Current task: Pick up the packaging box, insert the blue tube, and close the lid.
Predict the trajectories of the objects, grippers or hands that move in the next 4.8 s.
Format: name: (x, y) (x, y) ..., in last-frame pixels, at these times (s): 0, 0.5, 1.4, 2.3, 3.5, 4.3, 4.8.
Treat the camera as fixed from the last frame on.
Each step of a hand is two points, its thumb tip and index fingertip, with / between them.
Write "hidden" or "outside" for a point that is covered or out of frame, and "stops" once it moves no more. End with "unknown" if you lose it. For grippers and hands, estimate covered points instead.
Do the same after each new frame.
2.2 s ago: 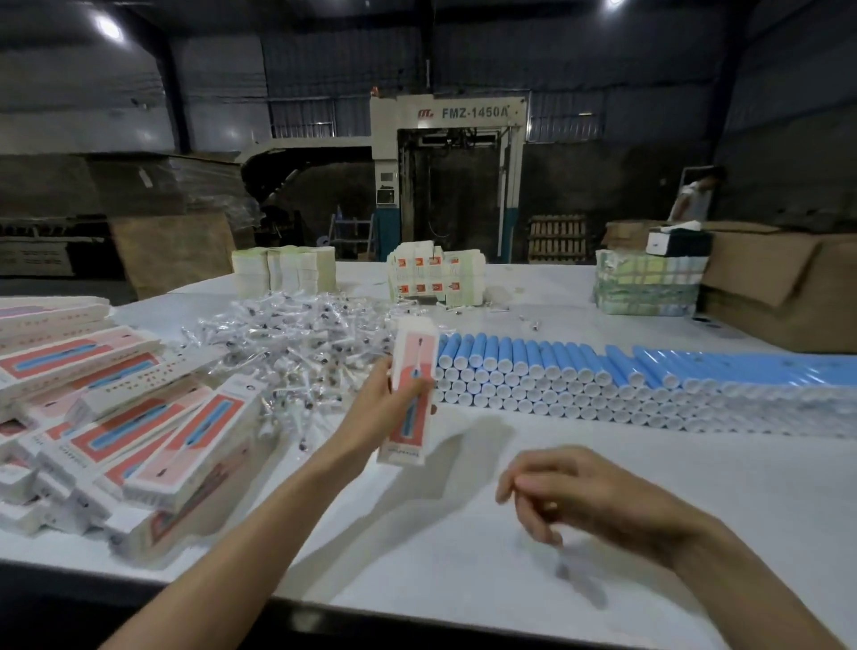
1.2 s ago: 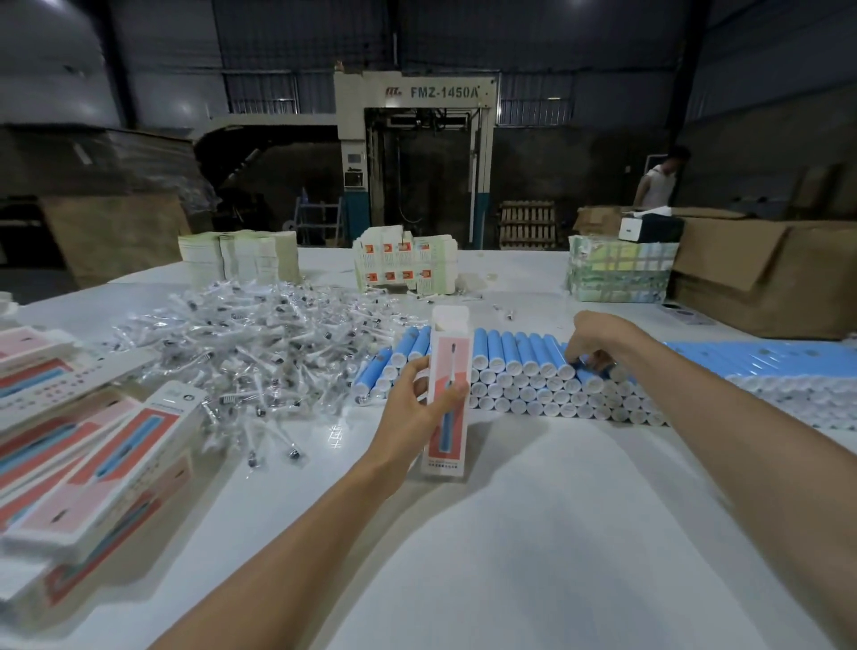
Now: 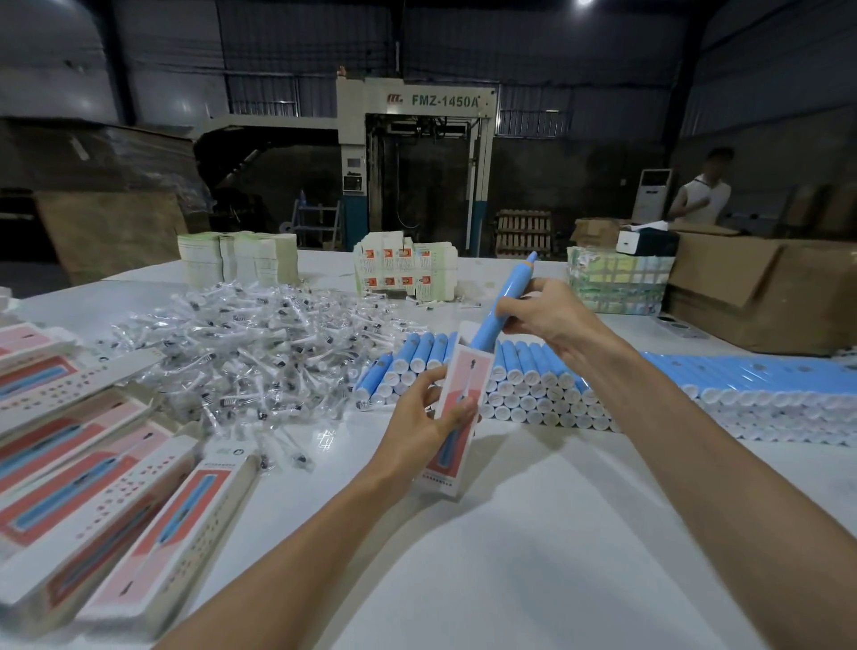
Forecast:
pink and white packaging box: (457, 418) (441, 397) (311, 370) (473, 407) (489, 435) stops
white brush head in clear wrapper: hidden hidden (358, 403) (489, 307) hidden hidden hidden
left hand: (473, 396)/(455, 370) (457, 384)/(439, 361) (321, 347)/(298, 334) (489, 382)/(465, 364) (506, 397)/(483, 347) stops
right hand: (496, 310)/(502, 301) (453, 335)/(465, 328) (364, 407)/(362, 407) (483, 319)/(491, 298) (502, 370)/(496, 365) (508, 335)/(496, 340) (519, 341)/(499, 335)

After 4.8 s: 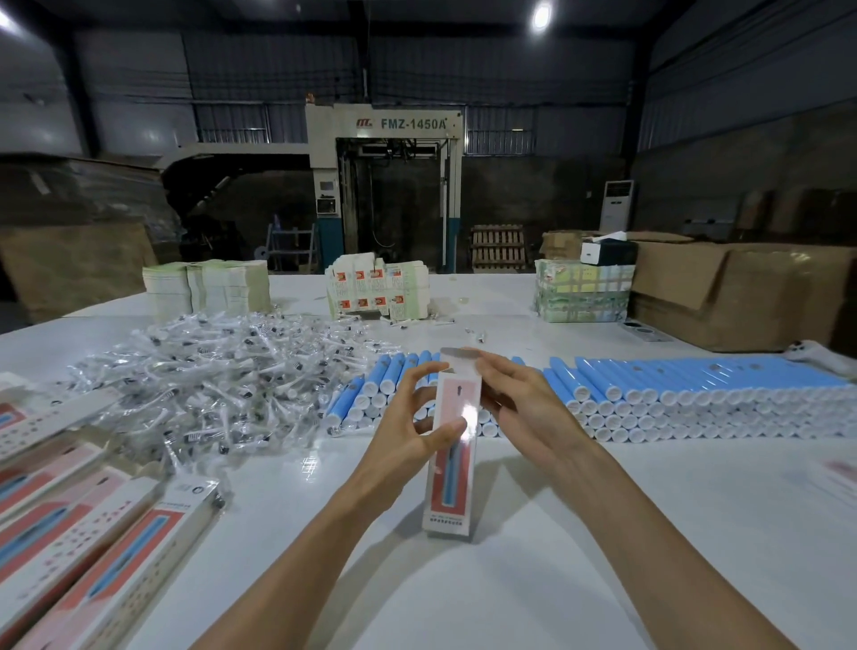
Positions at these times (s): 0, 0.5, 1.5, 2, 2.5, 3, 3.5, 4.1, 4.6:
pink and white packaging box: (453, 452) (452, 460) (455, 464) (456, 459) (690, 455) outside hidden hidden hidden
pink and white packaging box: (120, 566) (120, 566) (120, 566) (120, 566) (120, 566) (120, 566) (120, 566) (45, 640) (282, 455)
left hand: (467, 416)/(444, 366) (472, 421)/(446, 374) (471, 425)/(446, 372) (456, 423)/(426, 386) (493, 445)/(497, 420) (478, 443)/(494, 432) (422, 451)/(430, 445) (188, 515)/(155, 513) (264, 380)/(297, 409)
right hand: (477, 358)/(457, 353) (473, 361)/(460, 364) (468, 388)/(465, 380) (443, 410)/(456, 368) (690, 496)/(692, 431) outside (562, 443)/(550, 438) (409, 460)/(392, 463) (412, 456)/(393, 458)

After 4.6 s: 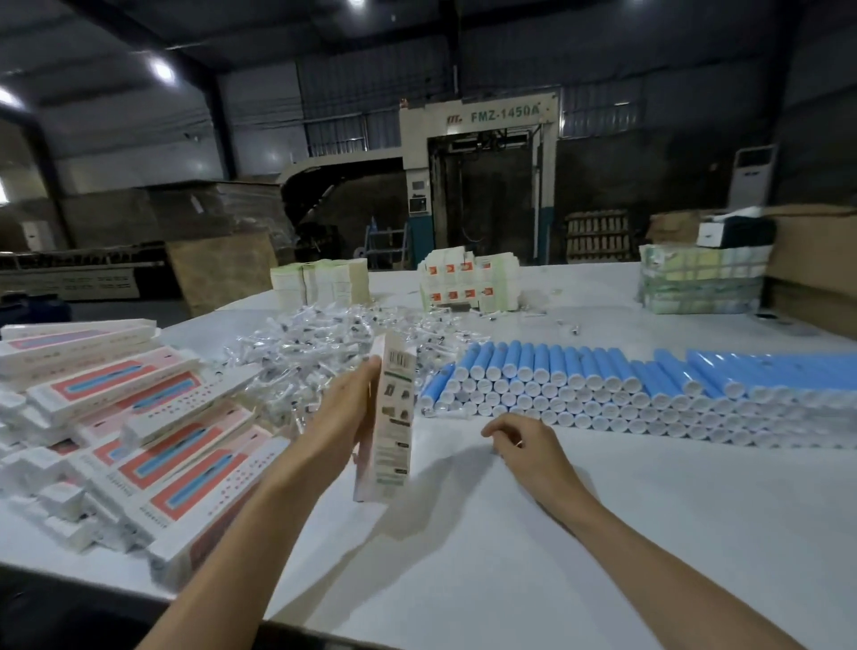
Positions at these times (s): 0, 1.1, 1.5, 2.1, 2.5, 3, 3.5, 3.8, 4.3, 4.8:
pink and white packaging box: (387, 422) (498, 414) (509, 417) (505, 422) (428, 381) (380, 374) (376, 368) (426, 381) (547, 426) (532, 428)
blue tube: hidden (638, 351) (553, 277) (520, 335) hidden hidden hidden hidden hidden hidden
white brush head in clear wrapper: hidden hidden hidden hidden hidden hidden hidden (480, 315) (569, 301) hidden
left hand: (372, 359)/(398, 386) (506, 382)/(506, 375) (524, 389)/(521, 381) (525, 385)/(522, 375) (432, 346)/(432, 342) (377, 343)/(373, 339) (372, 338)/(373, 336) (430, 347)/(428, 340) (567, 388)/(554, 376) (555, 390)/(516, 338)
right hand: (501, 438)/(484, 438) (644, 350)/(651, 347) (540, 289)/(539, 288) (524, 312)/(526, 331) (495, 364)/(484, 362) unknown

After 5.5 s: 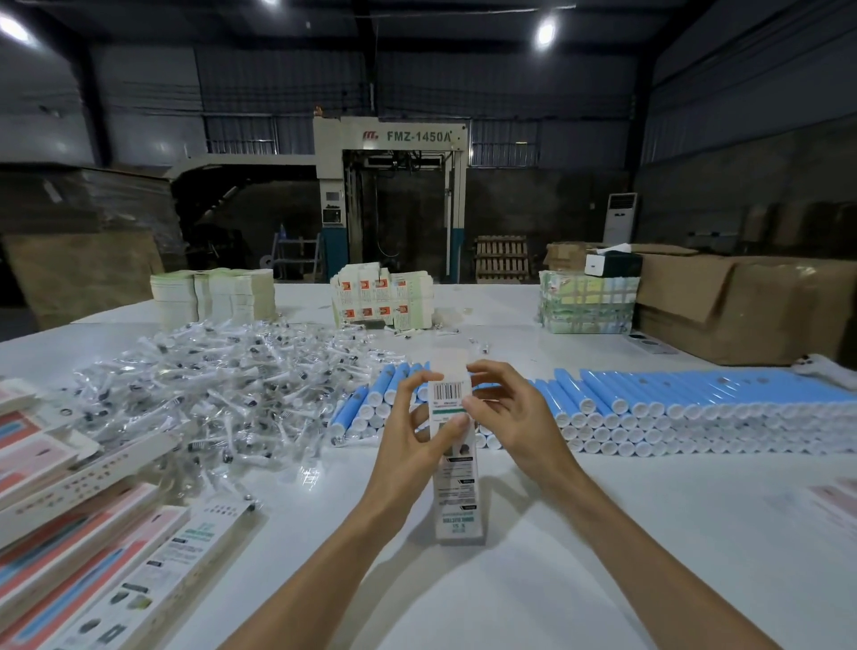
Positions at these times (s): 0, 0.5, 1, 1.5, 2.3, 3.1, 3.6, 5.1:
pink and white packaging box: (455, 458) (444, 480) (454, 488) (452, 490) (444, 492) (450, 505) (456, 494) outside
left hand: (465, 412)/(439, 375) (441, 392)/(443, 383) (453, 397)/(452, 392) (448, 403)/(442, 377) (446, 405)/(450, 392) (443, 407)/(443, 403) (445, 397)/(443, 398) (494, 457)/(528, 467)
right hand: (465, 397)/(466, 368) (462, 411)/(459, 399) (480, 366)/(451, 383) (469, 393)/(454, 395) (467, 418)/(452, 396) (465, 417)/(452, 400) (469, 400)/(461, 376) outside

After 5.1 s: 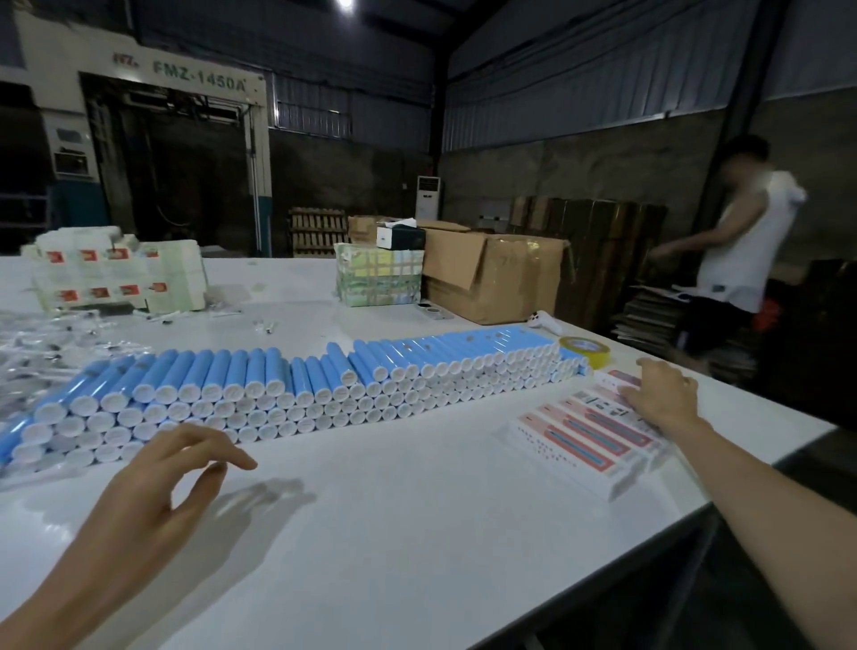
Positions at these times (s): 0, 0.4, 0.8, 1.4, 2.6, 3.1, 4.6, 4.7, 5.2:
pink and white packaging box: (627, 387) (658, 403) hidden hidden hidden hidden hidden hidden hidden
pink and white packaging box: outside outside hidden outside outside (5, 481) outside outside outside
blue tube: hidden hidden hidden hidden (278, 344) (103, 269) hidden hidden hidden
white brush head in clear wrapper: hidden hidden hidden hidden hidden hidden outside outside (176, 289)
left hand: (214, 460)/(251, 463) (186, 459)/(212, 447) outside outside (70, 397)/(48, 361) (123, 410)/(62, 367) outside outside (67, 387)/(6, 335)
right hand: (626, 387)/(643, 367) (375, 371)/(376, 378) (27, 506)/(25, 517) (56, 517)/(48, 536) (294, 359)/(291, 357) (65, 302)/(95, 283) outside outside (159, 288)/(162, 291)

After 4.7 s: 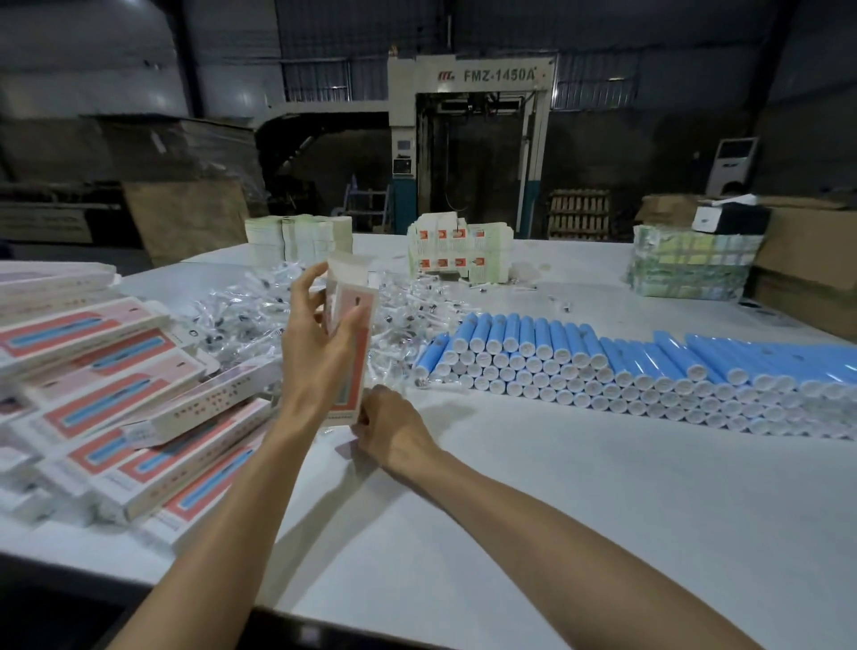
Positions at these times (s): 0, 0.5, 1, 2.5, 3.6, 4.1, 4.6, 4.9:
pink and white packaging box: (347, 348) (503, 372) (535, 392) (524, 430) (535, 433) (530, 439) (560, 365) outside
white brush head in clear wrapper: (373, 421) (604, 264) (561, 296) hidden hidden hidden hidden hidden
left hand: (362, 304)/(322, 262) (519, 330)/(488, 287) (552, 353)/(519, 318) (538, 353)/(537, 347) (547, 355)/(543, 330) (541, 356)/(535, 345) (531, 338)/(515, 322) (574, 384)/(583, 364)
right hand: (365, 421)/(358, 423) (591, 262)/(591, 265) (542, 297)/(562, 265) (559, 365)/(553, 364) (575, 348)/(554, 346) (561, 365)/(549, 350) (550, 394)/(564, 351) outside

